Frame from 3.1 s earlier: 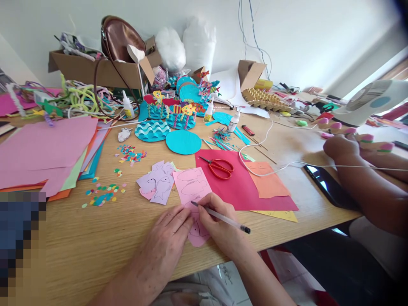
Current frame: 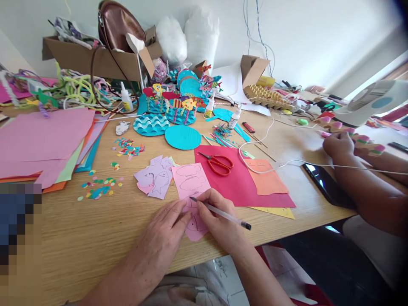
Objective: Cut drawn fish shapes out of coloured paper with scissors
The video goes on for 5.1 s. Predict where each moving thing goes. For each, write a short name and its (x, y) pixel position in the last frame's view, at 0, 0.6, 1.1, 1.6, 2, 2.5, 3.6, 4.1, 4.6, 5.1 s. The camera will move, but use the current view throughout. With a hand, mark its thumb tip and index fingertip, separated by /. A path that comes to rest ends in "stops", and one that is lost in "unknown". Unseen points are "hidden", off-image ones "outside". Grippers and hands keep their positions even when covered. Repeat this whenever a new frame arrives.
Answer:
right hand: (198, 202)/(197, 206) (204, 209)/(206, 214) (204, 208)/(206, 212) (204, 209)/(205, 213) (198, 207)/(198, 211) stops

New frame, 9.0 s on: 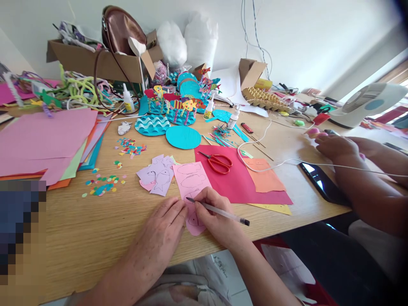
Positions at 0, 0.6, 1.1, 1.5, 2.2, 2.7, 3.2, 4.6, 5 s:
clear pen with black ends: (218, 211) (216, 211) (216, 211) (217, 211) (217, 211) (215, 211) (216, 211) (213, 185) (212, 187)
left hand: (179, 219)/(189, 208) (179, 220)/(189, 208) (178, 220)/(189, 208) (179, 220)/(189, 208) (179, 220)/(189, 208) (179, 219)/(189, 208) (179, 220)/(189, 208) (174, 198)/(185, 193) (170, 201)/(185, 193)
right hand: (196, 204)/(196, 206) (196, 205)/(195, 207) (197, 205)/(196, 208) (197, 204)/(196, 207) (197, 205)/(197, 208) (197, 205)/(196, 208) (197, 205)/(196, 208) (196, 183)/(196, 184) (195, 183)/(195, 184)

